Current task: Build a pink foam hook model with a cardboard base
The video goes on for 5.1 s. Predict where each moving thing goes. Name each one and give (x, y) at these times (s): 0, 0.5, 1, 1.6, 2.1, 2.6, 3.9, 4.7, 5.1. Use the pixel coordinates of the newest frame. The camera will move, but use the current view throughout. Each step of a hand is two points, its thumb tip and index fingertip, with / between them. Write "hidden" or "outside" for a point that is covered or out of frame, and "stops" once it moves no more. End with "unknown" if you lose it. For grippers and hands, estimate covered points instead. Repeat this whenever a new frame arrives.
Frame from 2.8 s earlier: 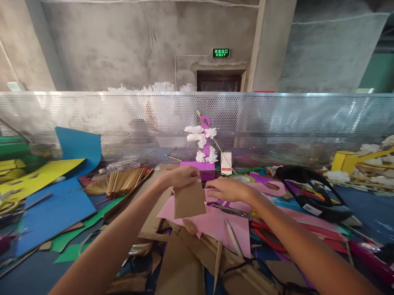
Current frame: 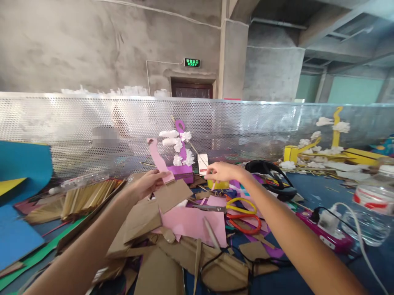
pink foam hook with cardboard base: (160, 164) (126, 177) (131, 180) (130, 180) (123, 184) (120, 184) (122, 189) (119, 190) (123, 187)
blue hot glue gun: hidden hidden hidden (241, 157) (203, 187) (203, 193) (196, 204) (199, 200) (203, 194)
left hand: (171, 174)/(169, 174) (152, 184)/(149, 183) (156, 188)/(152, 187) (160, 188)/(155, 186) (163, 190)/(155, 189) (163, 191)/(157, 191) (166, 192)/(162, 195) (166, 191)/(161, 193) (170, 192)/(167, 195)
right hand: (204, 179)/(208, 180) (229, 192)/(227, 190) (229, 199)/(233, 192) (239, 162)/(244, 164) (202, 201)/(206, 201) (200, 202)/(201, 203) (195, 210)/(199, 211) (196, 205)/(204, 207) (198, 197)/(203, 200)

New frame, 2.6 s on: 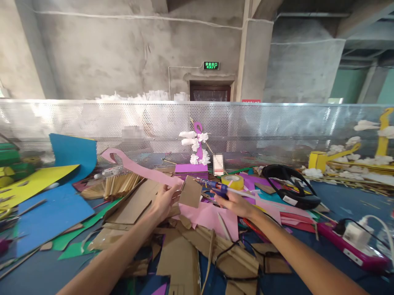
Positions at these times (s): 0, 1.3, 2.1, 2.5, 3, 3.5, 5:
blue hot glue gun: (218, 188) (211, 198) (213, 195) (218, 189) (213, 197) (220, 187) (222, 185)
left hand: (183, 183)/(177, 183) (186, 184)/(181, 187) (185, 183)/(181, 185) (189, 184)/(185, 187) (181, 181)/(177, 182) (186, 182)/(183, 186) (184, 182)/(184, 184)
right hand: (214, 196)/(215, 198) (210, 202)/(214, 204) (211, 198)/(218, 201) (213, 191)/(218, 195) (210, 201)/(216, 202) (216, 189)/(220, 193) (217, 186)/(221, 190)

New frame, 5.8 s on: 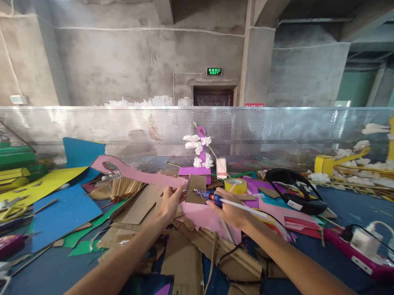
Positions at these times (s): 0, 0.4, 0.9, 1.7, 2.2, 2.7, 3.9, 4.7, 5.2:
pink foam hook with cardboard base: (147, 177) (142, 178) (147, 179) (138, 180) (140, 179) (134, 175) (129, 174) (117, 177) (114, 179)
square brown cardboard piece: hidden hidden hidden hidden (171, 210) (171, 210) (171, 210) (159, 208) (173, 205)
blue hot glue gun: (213, 198) (221, 191) (210, 201) (218, 194) (216, 192) (236, 181) (228, 201) (225, 209) (225, 209)
left hand: (187, 183)/(187, 186) (183, 181)/(182, 184) (188, 183)/(188, 185) (179, 179)/(176, 179) (180, 179)/(179, 179) (173, 176)/(169, 176) (165, 174)/(161, 174) (156, 174)/(152, 174) (154, 172)/(151, 173)
right hand: (209, 200)/(214, 204) (216, 194)/(221, 198) (207, 203)/(213, 207) (214, 197)/(219, 201) (213, 196)/(217, 204) (230, 195)/(235, 197) (228, 208)/(237, 209) (158, 220)/(169, 196) (189, 203)/(197, 193)

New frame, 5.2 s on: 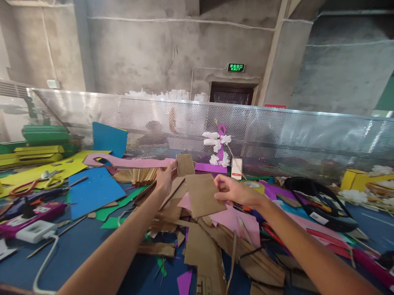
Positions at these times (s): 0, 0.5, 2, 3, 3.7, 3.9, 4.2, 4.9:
pink foam hook with cardboard base: (140, 163) (168, 164) (176, 168) (182, 168) (169, 165) (171, 166) (176, 167) (178, 168)
square brown cardboard piece: (205, 195) (232, 182) (227, 187) (231, 189) (214, 179) (217, 180) (226, 186) (229, 189)
blue hot glue gun: (247, 209) hidden hidden hidden (255, 193) (258, 173) (248, 175) (238, 179)
left hand: (176, 162)/(172, 162) (202, 171)/(201, 173) (211, 176)/(207, 180) (211, 176)/(207, 178) (196, 169)/(192, 174) (198, 170)/(195, 174) (206, 173)/(202, 177) (210, 175)/(206, 180)
right hand: (213, 196)/(219, 188) (239, 185)/(240, 185) (233, 187)/(235, 184) (236, 183)/(233, 178) (250, 202)/(261, 204) (257, 185)/(255, 189) (248, 189)/(241, 186) (236, 189)/(231, 189)

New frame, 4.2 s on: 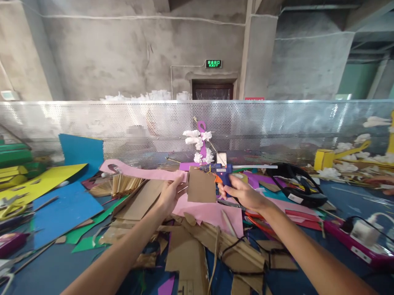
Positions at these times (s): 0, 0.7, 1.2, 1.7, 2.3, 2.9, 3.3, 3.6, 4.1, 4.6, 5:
square brown cardboard piece: (202, 186) (204, 189) (205, 189) (203, 186) (205, 186) (204, 187) (198, 183) (197, 182) (199, 183) (210, 191) (211, 190)
blue hot glue gun: (222, 171) (214, 176) (215, 176) (214, 179) (214, 178) (215, 177) (230, 170) (248, 165) hidden hidden hidden
left hand: (184, 175)/(182, 179) (188, 176)/(186, 182) (188, 176)/(187, 182) (186, 175)/(186, 180) (186, 176)/(186, 180) (188, 176)/(186, 182) (182, 175)/(179, 178) (180, 174)/(178, 177) (182, 174)/(179, 179) (192, 179)/(189, 189) (193, 180)/(192, 188)
right hand: (222, 186)/(218, 183) (214, 187)/(210, 187) (214, 184)/(218, 193) (214, 185)/(215, 194) (214, 186)/(210, 183) (215, 184)/(214, 189) (222, 185)/(227, 185) (243, 174)/(250, 182) (241, 190)/(251, 194) (220, 184)/(217, 185) (214, 191)/(211, 185)

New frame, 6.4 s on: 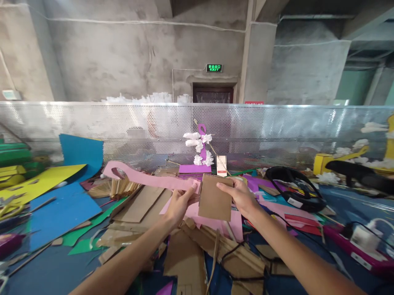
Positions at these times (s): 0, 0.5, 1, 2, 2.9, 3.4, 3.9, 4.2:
pink foam hook with cardboard base: (160, 181) (162, 183) (172, 165) (169, 166) (170, 164) stops
square brown cardboard piece: (215, 197) (217, 197) (212, 201) (206, 205) stops
left hand: (198, 185)/(202, 194) (200, 186)/(203, 196) (208, 202)/(207, 196) (201, 188)/(200, 186) (201, 185)/(202, 186) (198, 182)/(201, 186) stops
right hand: (217, 185)/(218, 182) (217, 181)/(217, 181) (214, 190)/(214, 182) (209, 194)/(207, 190) (210, 194)/(208, 190) (212, 189)/(209, 190) stops

